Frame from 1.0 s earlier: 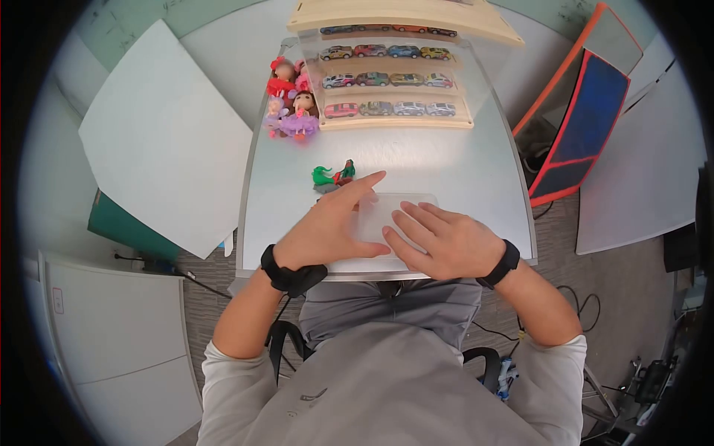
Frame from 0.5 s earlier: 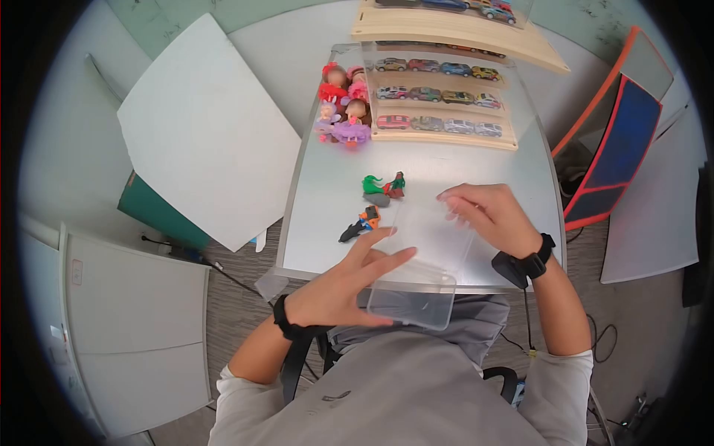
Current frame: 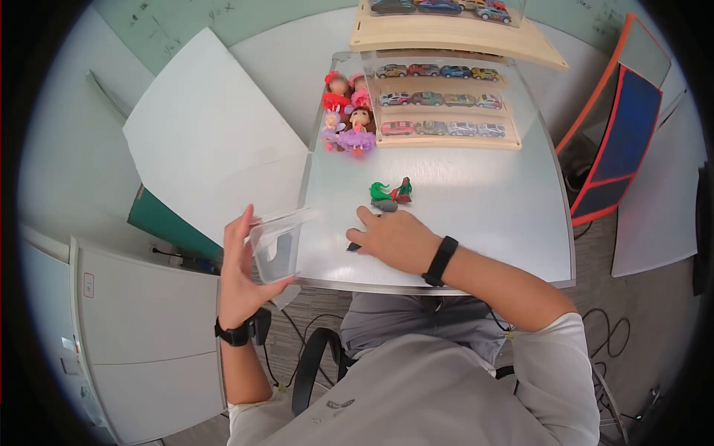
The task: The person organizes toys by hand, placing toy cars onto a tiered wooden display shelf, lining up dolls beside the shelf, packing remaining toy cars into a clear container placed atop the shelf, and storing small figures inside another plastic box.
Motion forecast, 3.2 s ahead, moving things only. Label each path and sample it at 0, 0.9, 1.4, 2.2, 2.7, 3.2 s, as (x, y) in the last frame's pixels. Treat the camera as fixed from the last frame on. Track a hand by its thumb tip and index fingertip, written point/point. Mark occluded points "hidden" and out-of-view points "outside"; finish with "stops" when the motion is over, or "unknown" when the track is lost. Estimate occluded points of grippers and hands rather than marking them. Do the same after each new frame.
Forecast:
clear plastic box with hinged lid: (277, 248) (341, 263) (398, 244) (447, 240) (450, 234) (446, 224)
green and brown toy figure: (390, 194) (387, 196) (466, 190) (447, 236) (452, 230) (452, 230)
orange, blue and black toy figure: (355, 244) (345, 263) (470, 235) stops
left hand: (294, 283)/(251, 204) (338, 300)/(304, 223) (385, 280)/(365, 194) (430, 271)/(426, 183) (435, 268)/(403, 167) (425, 262)/(441, 213)
right hand: (365, 256)/(360, 235) (394, 196)/(397, 169) (463, 198)/(455, 187) (470, 247)/(463, 241) (477, 264)/(498, 175) (466, 267)/(464, 225)

